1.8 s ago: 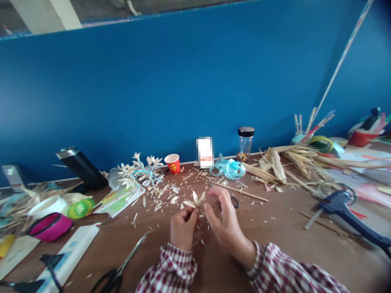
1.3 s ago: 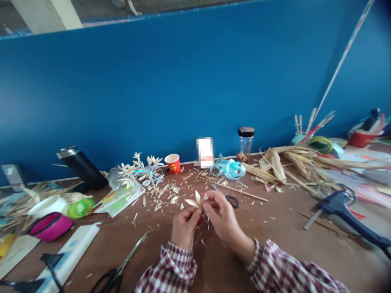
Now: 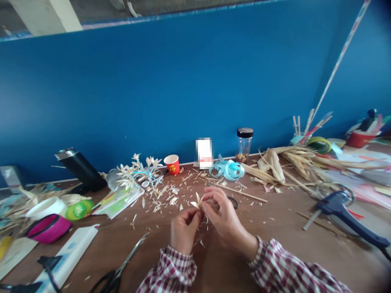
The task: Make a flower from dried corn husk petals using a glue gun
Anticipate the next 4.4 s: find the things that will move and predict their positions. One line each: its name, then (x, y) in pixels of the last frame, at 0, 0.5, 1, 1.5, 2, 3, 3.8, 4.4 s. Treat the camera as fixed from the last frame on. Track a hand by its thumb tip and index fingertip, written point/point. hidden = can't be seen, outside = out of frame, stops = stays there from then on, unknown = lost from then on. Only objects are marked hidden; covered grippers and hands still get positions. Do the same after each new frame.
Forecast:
right hand: (206, 203)/(204, 201) (204, 210)/(198, 212) (201, 210)/(205, 198) (200, 206)/(202, 205) (201, 205)/(203, 210) (202, 206)/(202, 211) (200, 209)/(200, 213) (198, 209)/(199, 211)

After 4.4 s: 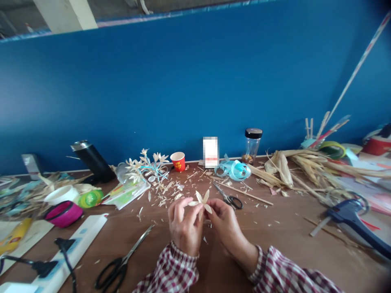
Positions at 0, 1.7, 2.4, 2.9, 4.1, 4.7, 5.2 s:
left hand: (200, 208)/(202, 205) (200, 203)/(202, 207) (197, 203)/(200, 205) (200, 204)/(201, 205) (200, 206)/(201, 209) (195, 199)/(197, 199) (200, 208)/(201, 201)

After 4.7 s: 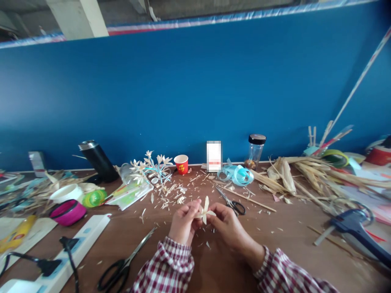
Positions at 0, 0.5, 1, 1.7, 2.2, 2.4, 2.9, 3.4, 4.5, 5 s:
corn husk flower: (205, 212) (208, 207) (209, 207) (211, 203) (206, 205) (205, 205) (202, 204) (204, 204) (201, 205) (201, 206)
left hand: (199, 202)/(200, 202) (204, 211)/(205, 205) (202, 213)/(206, 209) (205, 215)/(204, 211) (208, 208)/(209, 211) (209, 209)/(208, 210) (206, 208)/(206, 213) (208, 210)/(208, 207) (207, 209)/(207, 211) (207, 209)/(206, 213)
right hand: (207, 213)/(208, 217) (208, 209)/(209, 213) (208, 210)/(208, 213) (212, 207)/(211, 209) (209, 210)/(213, 208) (208, 209)/(212, 207) (207, 212)/(208, 214) (206, 211)/(208, 214) (205, 214)/(212, 215) (204, 215)/(210, 214)

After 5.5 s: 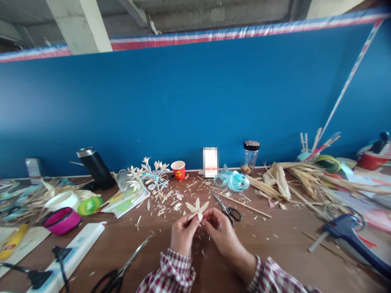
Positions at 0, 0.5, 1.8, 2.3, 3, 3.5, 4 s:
left hand: (201, 216)/(201, 215) (204, 218)/(204, 219) (206, 220)/(208, 222) (206, 220)/(207, 221) (204, 219)/(205, 217) stops
right hand: (201, 220)/(204, 218) (207, 219)/(207, 217) (210, 217)/(205, 219) stops

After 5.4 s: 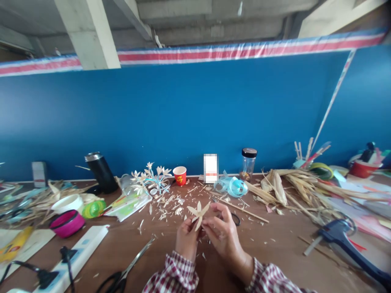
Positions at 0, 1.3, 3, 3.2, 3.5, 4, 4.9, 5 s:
blue hot glue gun: (338, 234) (342, 236) hidden (235, 231) (236, 232) (237, 232) stops
right hand: (208, 225)/(204, 225) (344, 248)/(348, 246) unknown

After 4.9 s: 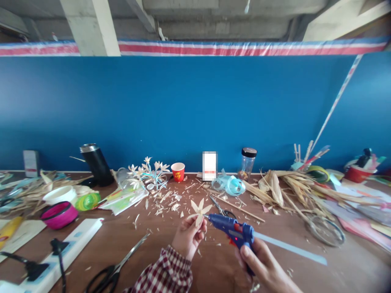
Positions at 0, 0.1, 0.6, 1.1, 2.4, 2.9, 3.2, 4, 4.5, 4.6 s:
corn husk flower: (200, 213) (201, 213) (200, 214) (200, 214) (201, 214) (204, 216) (201, 214) (206, 218) stops
blue hot glue gun: (238, 232) (239, 231) (237, 229) (236, 229) (340, 236) stops
left hand: (204, 218)/(203, 221) (204, 218)/(203, 221) (204, 219)/(202, 220) (204, 219)/(203, 221) (208, 222)/(203, 218) (208, 221)/(205, 219) (206, 218)/(205, 218) (210, 222)/(210, 221) (212, 224)/(212, 224) (211, 224)/(212, 225)
right hand: (241, 244)/(239, 255) (242, 242)/(238, 251) (241, 241)/(234, 248) (240, 242)/(234, 250) (341, 249)/(348, 246) unknown

